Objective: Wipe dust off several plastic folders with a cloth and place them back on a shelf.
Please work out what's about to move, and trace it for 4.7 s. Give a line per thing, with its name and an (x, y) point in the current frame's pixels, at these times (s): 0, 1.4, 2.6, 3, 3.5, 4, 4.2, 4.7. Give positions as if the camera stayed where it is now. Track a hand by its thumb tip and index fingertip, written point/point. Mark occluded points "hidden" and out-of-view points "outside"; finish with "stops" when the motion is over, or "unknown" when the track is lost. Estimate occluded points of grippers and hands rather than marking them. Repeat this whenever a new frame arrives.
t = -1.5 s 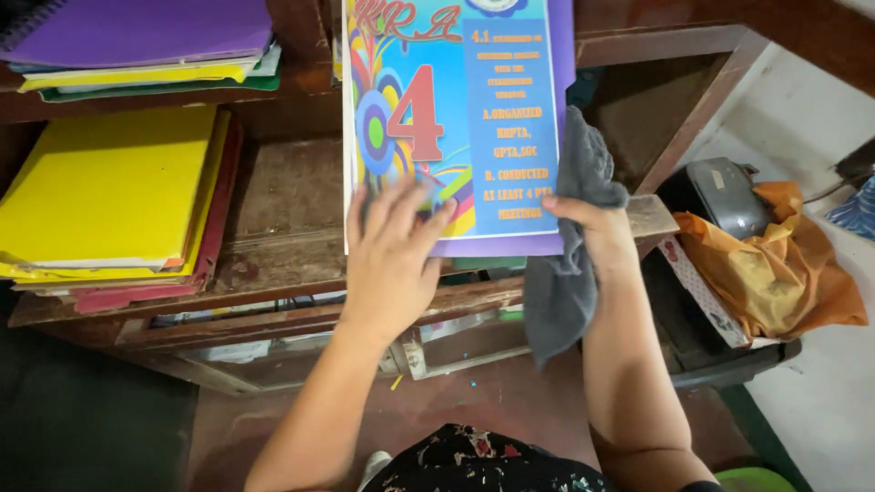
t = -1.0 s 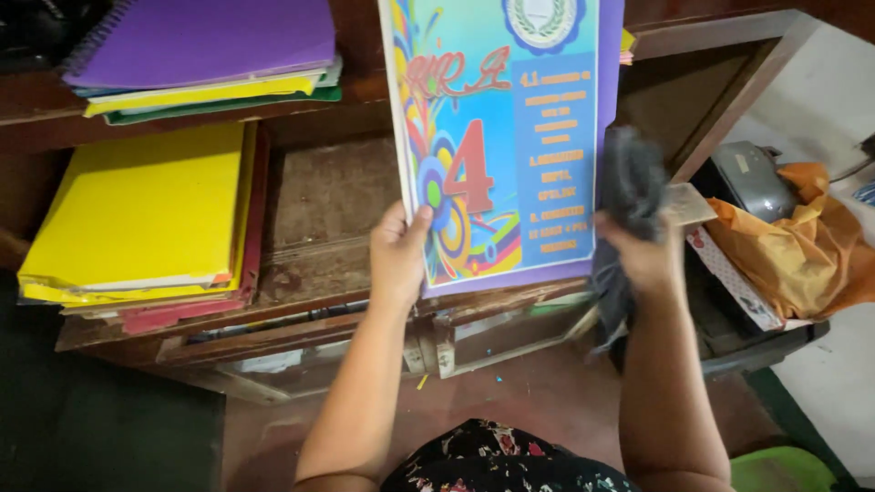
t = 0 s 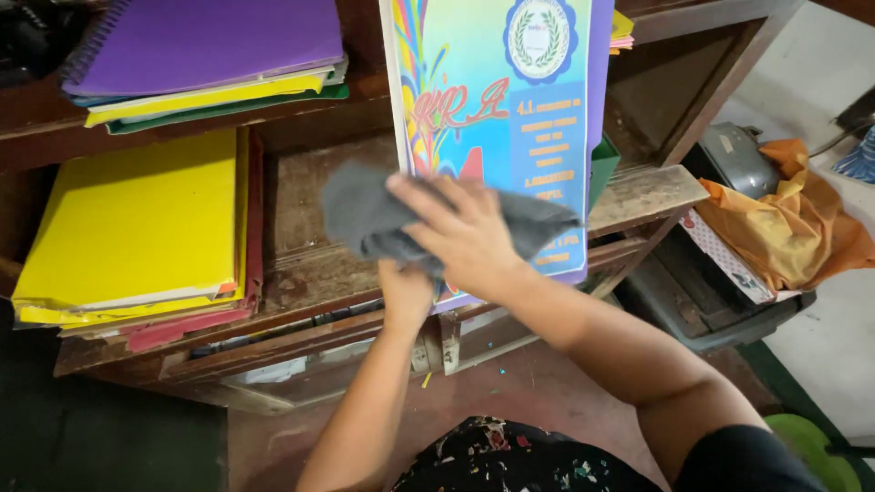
purple folder with colorful printed cover: (495, 137) (522, 115) (578, 87) (563, 92) (512, 65) (586, 89) (677, 79) (730, 110)
gray cloth: (410, 219) (635, 144) (683, 147) (718, 107) (466, 209) (642, 271) (722, 256) (820, 125)
white folder: hidden (400, 99) (455, 65) (625, 22) stops
left hand: (423, 241)/(431, 245) (450, 183)/(440, 188) (417, 47)/(422, 13) (482, 183)/(484, 162) (455, 190)/(467, 193) (474, 187)/(473, 198) (484, 171)/(460, 117) (540, 115)/(525, 65)
right hand: (422, 213)/(421, 219) (601, 173)/(637, 133) (673, 135)/(690, 113) (676, 110)/(701, 89) (514, 241)/(532, 223) (662, 158)/(687, 124) (733, 184)/(744, 144) (716, 198)/(795, 180)

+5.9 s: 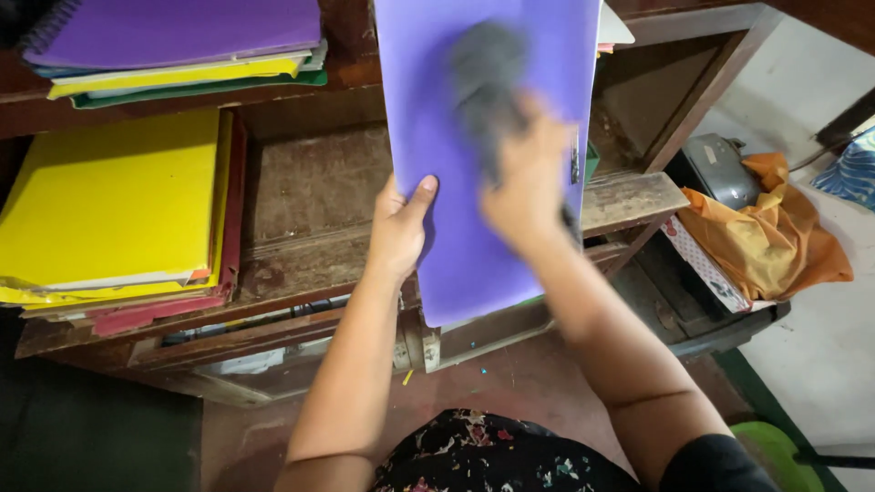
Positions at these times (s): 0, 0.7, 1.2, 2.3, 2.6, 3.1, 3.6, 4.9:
purple folder with colorful printed cover: (485, 144) (486, 149) (436, 105) (514, 134) (506, 131) (506, 133) (530, 132) (543, 117)
gray cloth: (489, 89) (404, 150) (539, 136) (588, 258) (781, 142) (636, 101) (522, 63) (561, 186)
left hand: (427, 180)/(429, 164) (430, 202)/(432, 190) (405, 149)/(404, 134) (436, 192)/(424, 155) (350, 180)/(328, 146) (376, 190)/(357, 151) (380, 184)/(359, 148) (383, 180)/(355, 152)
right hand: (496, 168)/(496, 116) (440, 183)/(417, 150) (520, 179)/(544, 144) (603, 168)/(605, 154) (736, 138)/(745, 118) (574, 157)/(627, 124) (502, 119)/(517, 58) (540, 219)/(566, 191)

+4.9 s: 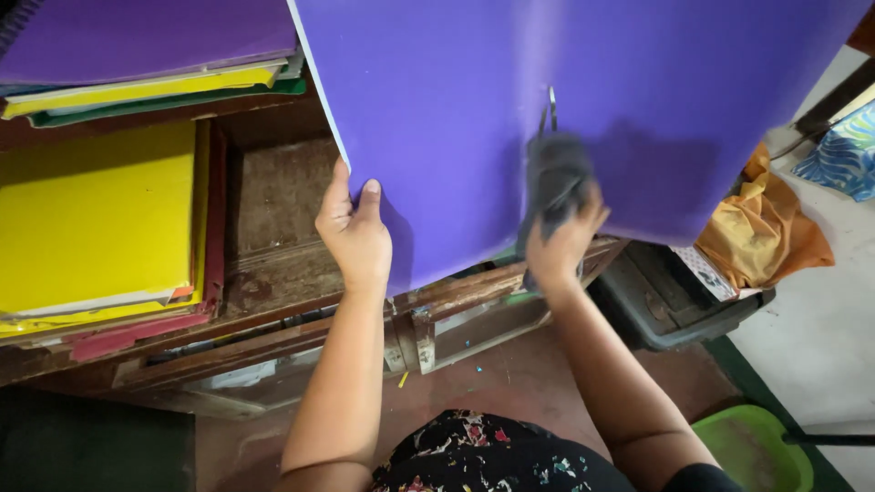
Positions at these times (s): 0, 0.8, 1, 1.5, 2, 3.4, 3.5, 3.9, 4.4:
purple folder with colorful printed cover: (533, 116) (507, 128) (495, 118) (597, 110) (525, 102) (508, 139) (492, 151) (406, 224) (289, 228)
gray cloth: (554, 184) (693, 171) (685, 169) (692, 188) (621, 168) (523, 214) (504, 238) (451, 299) (363, 286)
left hand: (373, 184)/(344, 157) (349, 179)/(320, 154) (328, 172)/(296, 146) (459, 203)/(428, 142) (528, 181)/(559, 147) (440, 224)/(371, 198) (448, 238)/(367, 209) (418, 320)/(346, 288) (336, 303)/(256, 278)
right hand: (533, 217)/(559, 189) (683, 169)/(711, 163) (680, 171)/(706, 153) (652, 214)/(722, 193) (554, 180)/(607, 151) (512, 237)/(552, 205) (497, 260)/(532, 229) (456, 320)/(466, 282) (370, 305)/(357, 246)

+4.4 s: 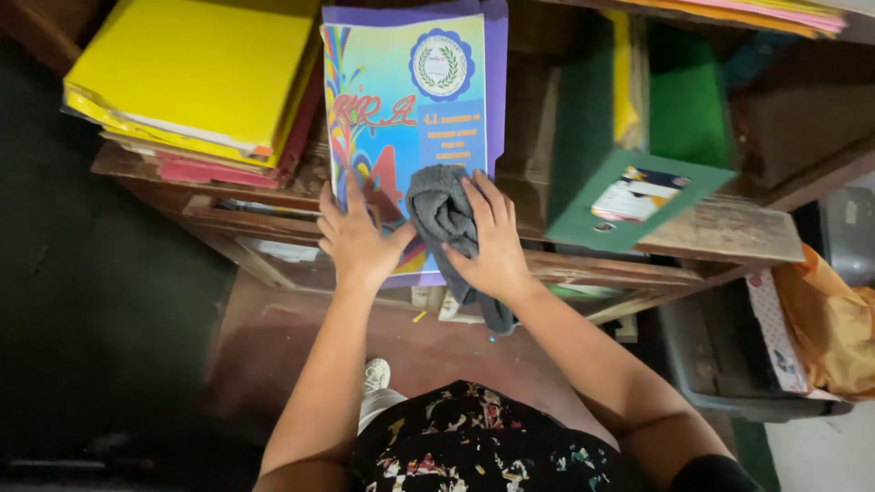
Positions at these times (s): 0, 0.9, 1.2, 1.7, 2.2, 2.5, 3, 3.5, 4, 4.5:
purple folder with colorful printed cover: (414, 137) (290, 70) (267, 72) (261, 69) (257, 80) (244, 81) (185, 61) (195, 48) stops
gray cloth: (448, 225) (255, 107) (231, 84) (172, 73) (181, 72) (168, 76) (279, 150) (711, 167) (850, 235) (836, 243)
white folder: (818, 24) (818, 24) (818, 24) (818, 24) (818, 24) (818, 24) (818, 24) (818, 24) outside (623, 86)
left hand: (414, 230)/(349, 173) (198, 77)/(140, 18) (169, 40)/(124, 6) (135, 38)/outside (155, 41)/(153, 42) (143, 48)/(142, 61) (215, 120)/(206, 96) (629, 75)/(656, 49) (718, 46)/(736, 47) (678, 276)/(702, 232)
right hand: (446, 247)/(462, 182) (249, 129)/(270, 70) (219, 95)/(241, 43) (209, 127)/(174, 56) (171, 119)/(195, 59) (178, 119)/(176, 56) (300, 177)/(288, 114) (660, 188)/(736, 162) (809, 247)/(846, 189) (805, 255)/(827, 221)

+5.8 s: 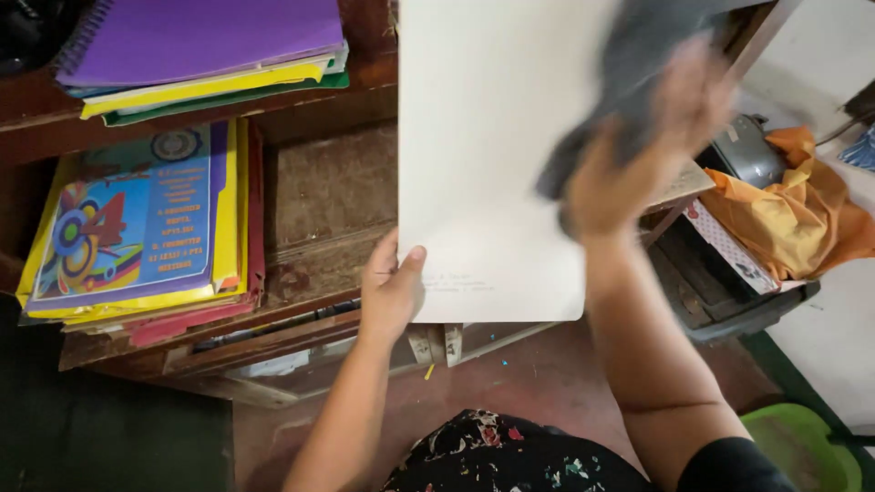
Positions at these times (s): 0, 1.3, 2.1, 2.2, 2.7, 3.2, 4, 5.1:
gray cloth: (636, 89) (458, 208) (624, 274) (631, 283) (708, 169) (562, 63) (568, 67) (573, 123)
white folder: (495, 150) (485, 107) (662, 71) (656, 82) (477, 133) (484, 147) (459, 114) (461, 79)
left hand: (418, 251)/(414, 220) (422, 227)/(408, 184) (543, 147)/(502, 72) (504, 154)/(446, 87) (459, 220)/(429, 186) (430, 204)/(415, 172) (432, 190)/(419, 160) (468, 177)/(467, 137)
right hand: (598, 133)/(640, 87) (489, 225)/(479, 194) (686, 187)/(725, 147) (669, 205)/(688, 177) (682, 146)/(753, 128) (570, 95)/(547, 53) (550, 124)/(581, 81) (546, 200)/(625, 140)

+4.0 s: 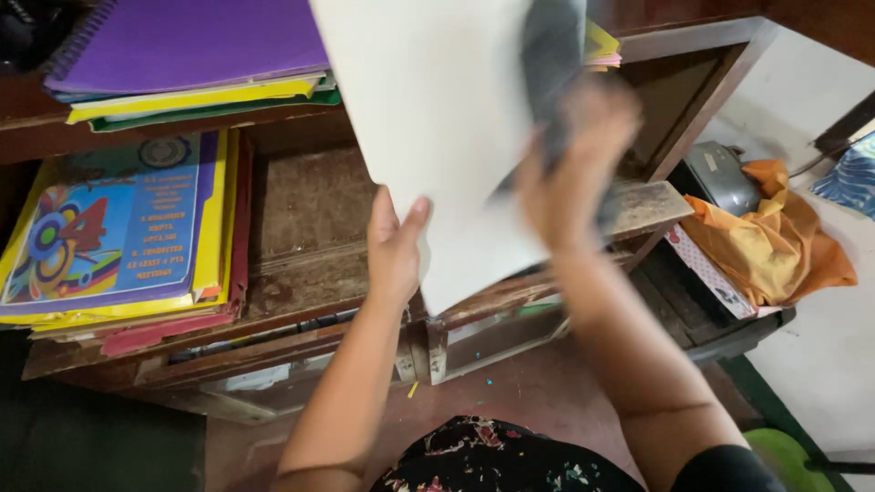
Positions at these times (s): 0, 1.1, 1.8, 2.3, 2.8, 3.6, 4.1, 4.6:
gray cloth: (554, 89) (557, 141) (685, 232) (548, 197) (586, 177) (413, 261) (334, 256) (198, 264)
white folder: (451, 130) (455, 100) (605, 118) (485, 124) (454, 156) (347, 218) (291, 220) (155, 243)
left hand: (423, 202)/(411, 173) (457, 188)/(457, 151) (481, 174)/(459, 129) (432, 209)/(415, 183) (393, 246)/(379, 224) (322, 303)/(285, 291) (312, 290)/(233, 262) (165, 292)/(113, 274)
right hand: (537, 142)/(566, 102) (532, 213)/(605, 158) (650, 199)/(678, 192) (540, 240)/(554, 220) (551, 205)/(591, 181) (420, 274)/(433, 257) (341, 288)/(335, 240) (210, 314)/(206, 233)

